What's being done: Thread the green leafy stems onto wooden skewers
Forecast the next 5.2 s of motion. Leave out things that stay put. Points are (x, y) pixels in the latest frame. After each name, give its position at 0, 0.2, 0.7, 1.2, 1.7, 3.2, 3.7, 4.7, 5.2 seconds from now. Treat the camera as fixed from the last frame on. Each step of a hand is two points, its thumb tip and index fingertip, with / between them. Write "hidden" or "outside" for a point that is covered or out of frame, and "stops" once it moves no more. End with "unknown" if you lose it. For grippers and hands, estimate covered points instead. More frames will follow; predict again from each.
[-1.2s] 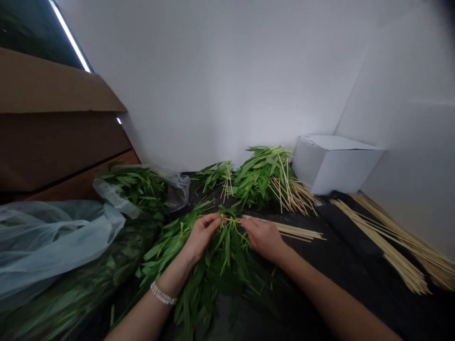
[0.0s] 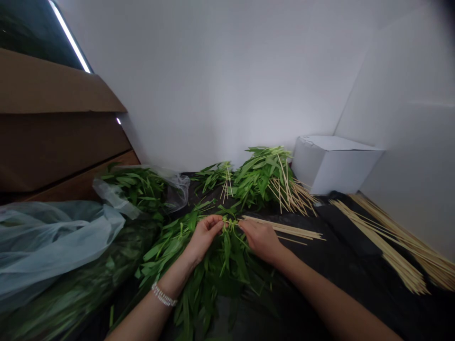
wooden skewer with leafy stems: (235, 224) (236, 223) (235, 224) (235, 224) (235, 224) (243, 209) (263, 197) (251, 205) (236, 219)
green leafy stem: hidden hidden hidden hidden hidden hidden (217, 249) (212, 237) (211, 239)
left hand: (227, 222)/(226, 222) (228, 222)/(226, 222) (228, 222)/(226, 223) (229, 224)/(226, 221) (228, 224)/(226, 220) (216, 213)/(223, 213) (231, 237)/(229, 241) (211, 210)/(212, 209) (217, 215)/(217, 206)
right hand: (244, 229)/(239, 228) (244, 230)/(239, 229) (243, 229)/(238, 229) (241, 230)/(235, 225) (242, 230)/(235, 226) (256, 216)/(249, 212) (271, 203)/(266, 200) (261, 212)/(254, 208) (249, 223)/(241, 220)

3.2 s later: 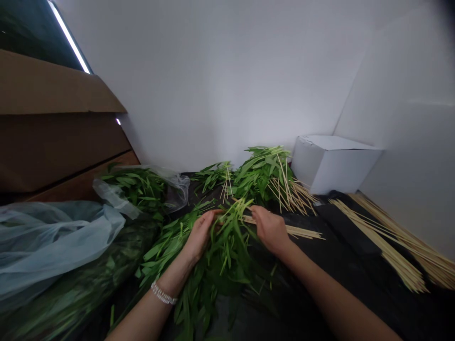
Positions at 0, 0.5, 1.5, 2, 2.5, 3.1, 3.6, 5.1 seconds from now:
wooden skewer with leafy stems: (243, 208) (262, 197) (251, 204) (236, 218) (236, 219) (236, 219) (236, 220) (277, 188)
green leafy stem: hidden (217, 248) (212, 237) (211, 238) (207, 242) (207, 243) (208, 243) (253, 202)
left hand: (216, 213)/(223, 213) (231, 237)/(229, 241) (211, 210)/(212, 209) (217, 214)/(217, 206) (218, 216)/(219, 212) (219, 216)/(219, 214) (219, 217)/(220, 214) (223, 219)/(227, 220)
right hand: (255, 215)/(249, 212) (271, 202)/(266, 199) (261, 212)/(254, 208) (249, 223)/(241, 220) (249, 224)/(240, 220) (248, 225)/(239, 221) (248, 226)/(239, 221) (278, 199)/(273, 198)

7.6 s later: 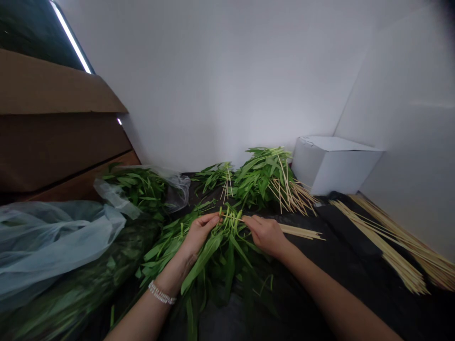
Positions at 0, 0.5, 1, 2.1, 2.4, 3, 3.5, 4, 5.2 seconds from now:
wooden skewer with leafy stems: (237, 219) (238, 220) (237, 220) (237, 221) (237, 221) (237, 221) (237, 222) (236, 223) (343, 132)
left hand: (221, 218)/(222, 214) (222, 218)/(222, 215) (221, 219)/(221, 215) (221, 218)/(221, 215) (221, 218)/(222, 215) (222, 220)/(222, 216) (223, 220)/(221, 218) (225, 221)/(224, 219) (242, 272)/(247, 246)
right hand: (251, 225)/(242, 220) (251, 226)/(241, 221) (250, 227)/(241, 222) (249, 228)/(240, 222) (249, 229)/(240, 221) (248, 229)/(239, 223) (249, 230)/(239, 224) (248, 230)/(238, 224) (323, 176)/(317, 175)

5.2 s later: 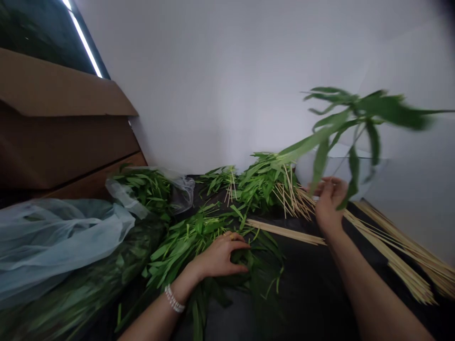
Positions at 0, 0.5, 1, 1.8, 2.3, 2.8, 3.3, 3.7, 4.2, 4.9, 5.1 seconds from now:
wooden skewer with leafy stems: (350, 140) (278, 146) (258, 160) (234, 178) stops
wooden skewer: hidden hidden hidden (275, 228) (271, 219) (270, 210) (267, 215) (268, 214) stops
bunch of green leafy stems: (179, 246) (179, 246) (179, 246) (179, 246) (179, 246) (179, 246) (184, 237) (195, 219) (200, 233) (195, 237) (195, 237)
left hand: (248, 275)/(253, 249) (247, 274)/(252, 249) (248, 274)/(252, 249) (239, 232)/(240, 240) (227, 221)/(230, 216) (208, 210)/(212, 203) (204, 228)/(203, 219) (201, 217)/(202, 202) (223, 222)/(227, 216) (241, 251)/(236, 248) (242, 259)/(238, 254)
right hand: (329, 182)/(323, 181) (277, 181)/(275, 182) unknown

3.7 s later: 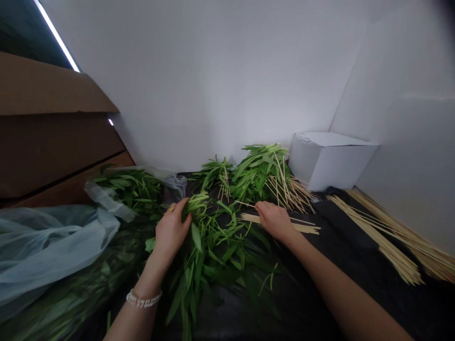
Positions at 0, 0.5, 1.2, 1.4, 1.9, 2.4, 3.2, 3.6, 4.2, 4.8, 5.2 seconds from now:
wooden skewer: (260, 208) (263, 204) (263, 206) (262, 205) (256, 204) (241, 217) (241, 218) (241, 219) (241, 221) (241, 225) (241, 221)
bunch of green leafy stems: (181, 220) (184, 235) (175, 242) stops
green leafy stem: hidden hidden (228, 250) (227, 250) (208, 215) (208, 217) (209, 224) (210, 226) (210, 227) (222, 232) (231, 222)
left hand: (191, 216)/(191, 201) (213, 221)/(218, 214) (232, 248)/(228, 245) (233, 256)/(230, 251) (210, 212)/(215, 208) (212, 215)/(214, 210) (213, 216)/(212, 211) (214, 217)/(213, 213) (216, 220)/(215, 216) (228, 229)/(226, 225) (225, 227)/(225, 222)
right hand: (259, 209)/(259, 212) (263, 205)/(262, 208) (261, 206)/(261, 209) (261, 206)/(261, 209) (258, 208)/(253, 205) (250, 220)/(240, 214) (249, 221)/(239, 215) (249, 223)/(238, 217) (248, 225)/(237, 219) (241, 230)/(234, 226) (247, 223)/(239, 221)

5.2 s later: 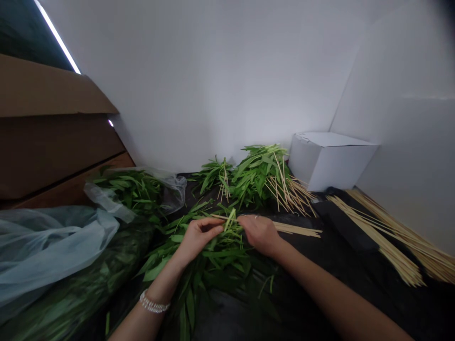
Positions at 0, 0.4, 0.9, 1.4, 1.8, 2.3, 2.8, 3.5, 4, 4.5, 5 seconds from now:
wooden skewer: (240, 222) (271, 197) (254, 208) (247, 211) (242, 217) (241, 218) (240, 218) (241, 219) (240, 220) (238, 225) (238, 224)
green leafy stem: (230, 223) (274, 192) (250, 213) (240, 218) (234, 223) (232, 223) (232, 223) (231, 224) (230, 225) (226, 227) (227, 226)
green leafy stem: hidden hidden (218, 226) (209, 216) (211, 218) (211, 220) (211, 220) (212, 219) (212, 219) (220, 223) (222, 223)
left hand: (224, 228)/(224, 223) (222, 231)/(225, 231) (219, 227)/(220, 226) (212, 215)/(211, 210) (214, 216)/(214, 211) (215, 216)/(216, 212) (215, 216)/(215, 213) (217, 218)/(216, 216) (216, 218)/(214, 217) (224, 225)/(222, 225) (225, 225)/(225, 226)
right hand: (246, 224)/(239, 221) (269, 202)/(263, 200) (255, 212)/(251, 210) (252, 216)/(246, 211) (249, 221)/(240, 214) (249, 223)/(238, 216) (249, 223)/(239, 216) (250, 225)/(237, 217) (249, 225)/(236, 217) (245, 229)/(233, 222) (246, 227)/(234, 221)

